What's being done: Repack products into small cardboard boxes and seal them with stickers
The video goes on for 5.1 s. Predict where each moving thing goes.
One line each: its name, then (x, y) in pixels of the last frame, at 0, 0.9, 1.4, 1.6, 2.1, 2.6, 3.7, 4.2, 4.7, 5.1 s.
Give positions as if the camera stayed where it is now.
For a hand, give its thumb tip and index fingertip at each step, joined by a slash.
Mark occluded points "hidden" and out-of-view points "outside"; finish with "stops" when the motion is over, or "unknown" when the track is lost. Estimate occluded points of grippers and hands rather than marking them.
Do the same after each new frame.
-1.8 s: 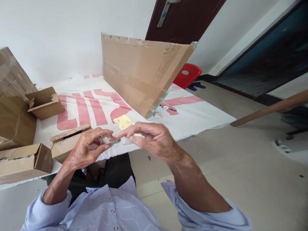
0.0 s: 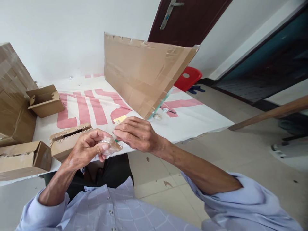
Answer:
crumpled ball of clear tape: (111, 146) (100, 124) (98, 117) (99, 117) (98, 120) hidden (144, 117) (142, 118) (141, 119) (140, 120)
small cardboard box: (66, 144) (66, 144) (66, 144) (66, 144) (66, 144) (66, 144) (107, 128) (106, 125) (90, 106) (85, 121)
left hand: (110, 145)/(110, 140) (102, 121)/(98, 121) (101, 112)/(96, 114) (101, 114)/(96, 115) (98, 121)/(100, 117) (96, 131)/(106, 124) (96, 142)/(94, 123) (94, 134)/(93, 118) (74, 121)/(73, 96) (71, 132)/(73, 112)
right hand: (117, 137)/(113, 137) (103, 128)/(103, 134) (97, 122)/(99, 132) (98, 121)/(100, 132) (98, 123)/(96, 127) (97, 129)/(91, 129) (145, 116)/(142, 119) (146, 117)/(147, 120) (124, 117)/(125, 110) (98, 126)/(98, 115)

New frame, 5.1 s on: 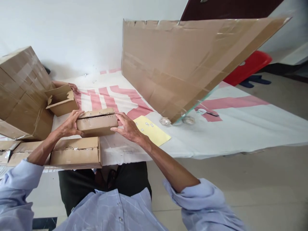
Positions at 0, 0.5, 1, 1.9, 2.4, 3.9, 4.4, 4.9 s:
small cardboard box: (98, 123) (94, 130) (94, 129) (95, 133) (102, 132) (102, 132) (103, 130) (82, 126)
purple tissue pack: hidden (93, 128) (93, 128) (94, 130) (102, 111) (83, 101) (66, 114) (65, 114)
left hand: (83, 133)/(85, 112) (76, 136)/(84, 119) unknown
right hand: (111, 128)/(111, 116) (114, 133)/(113, 140) (101, 129)/(100, 129) (98, 124)/(99, 127) (105, 101)/(108, 103) (85, 95)/(86, 95) (109, 120)/(108, 116) (92, 113)/(92, 115)

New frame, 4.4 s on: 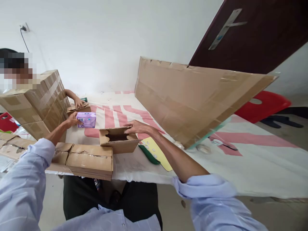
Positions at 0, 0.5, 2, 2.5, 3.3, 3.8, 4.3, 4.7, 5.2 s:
small cardboard box: (119, 140) (99, 132) (84, 110) stops
small cardboard box: (90, 161) (90, 161) (90, 161) (90, 161) (90, 161) (101, 157) (114, 153) (112, 152) (112, 149)
left hand: (86, 122)/(82, 115) (82, 111)/(81, 109) (84, 114)/(80, 100) (55, 126)/(20, 118) (44, 123)/(15, 113) (65, 148)/(63, 140) (96, 153)/(95, 145) (95, 149)/(92, 144) (97, 148)/(94, 147)
right hand: (124, 132)/(123, 128) (108, 123)/(107, 124) (124, 155)/(122, 154) (109, 138)/(108, 136) (119, 151)/(116, 144) (113, 170)/(119, 143) (128, 166)/(129, 139) (137, 158)/(137, 142) (165, 165)/(164, 164)

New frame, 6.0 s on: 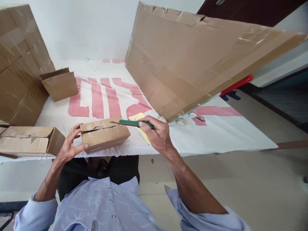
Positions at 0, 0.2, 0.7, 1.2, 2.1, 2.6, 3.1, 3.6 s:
red snack packet: hidden hidden hidden (108, 123) (103, 138) (102, 139) (102, 139) (98, 109)
green utility knife: (135, 123) (114, 126) (108, 125) (141, 122) hidden hidden hidden (131, 142)
left hand: (88, 145)/(86, 130) (88, 145)/(87, 131) (88, 145)/(86, 129) (83, 135)/(85, 124) (92, 150)/(85, 119) (93, 147)/(86, 119) (92, 146)/(85, 120) (93, 124)/(88, 106)
right hand: (139, 123)/(136, 124) (117, 125)/(119, 128) (109, 124)/(115, 126) (145, 124)/(142, 123) (109, 140)/(112, 138) (106, 134)/(108, 138) (104, 130)/(106, 134) (110, 94)/(110, 98)

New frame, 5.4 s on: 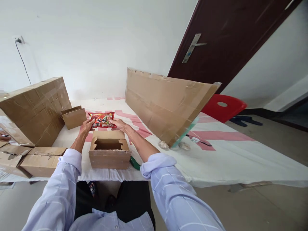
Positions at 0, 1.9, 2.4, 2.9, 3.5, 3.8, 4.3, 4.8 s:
small cardboard box: (110, 151) hidden hidden (83, 104) (80, 109) stops
small cardboard box: (43, 161) (43, 161) (43, 161) (43, 161) (57, 162) (95, 156) (99, 156) (98, 158)
green utility knife: (135, 163) (135, 163) (129, 150) (129, 152) (131, 157) (126, 152) (103, 143) (88, 145)
right hand: (106, 118)/(109, 121) (107, 137)/(106, 136) (130, 158)/(130, 154) (131, 159)/(130, 155) (131, 161)/(131, 158) (130, 155)/(126, 151) (107, 145)/(104, 147) (91, 146)/(93, 150)

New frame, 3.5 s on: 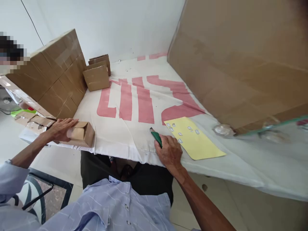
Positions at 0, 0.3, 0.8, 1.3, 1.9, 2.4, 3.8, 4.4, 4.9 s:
small cardboard box: (76, 133) (106, 133) (105, 133) (100, 134) (103, 132) (107, 128) (107, 128) (106, 128) (113, 124)
green utility knife: (157, 137) (153, 133) (123, 124) (103, 123) (150, 114) (152, 136) stops
left hand: (70, 139)/(80, 122) (108, 139)/(108, 118) (98, 134)/(94, 128) (99, 135)/(99, 125) (98, 136)/(98, 125) (99, 136)/(98, 118) (100, 124)/(97, 115) (101, 125)/(98, 118) (100, 123)/(97, 116)
right hand: (157, 140)/(157, 136) (156, 135)/(152, 129) (126, 125)/(123, 126) (106, 124)/(109, 128) (147, 116)/(148, 118) (145, 123)/(144, 121) (116, 107)/(116, 110) (106, 110)/(111, 112) (162, 80)/(165, 86)

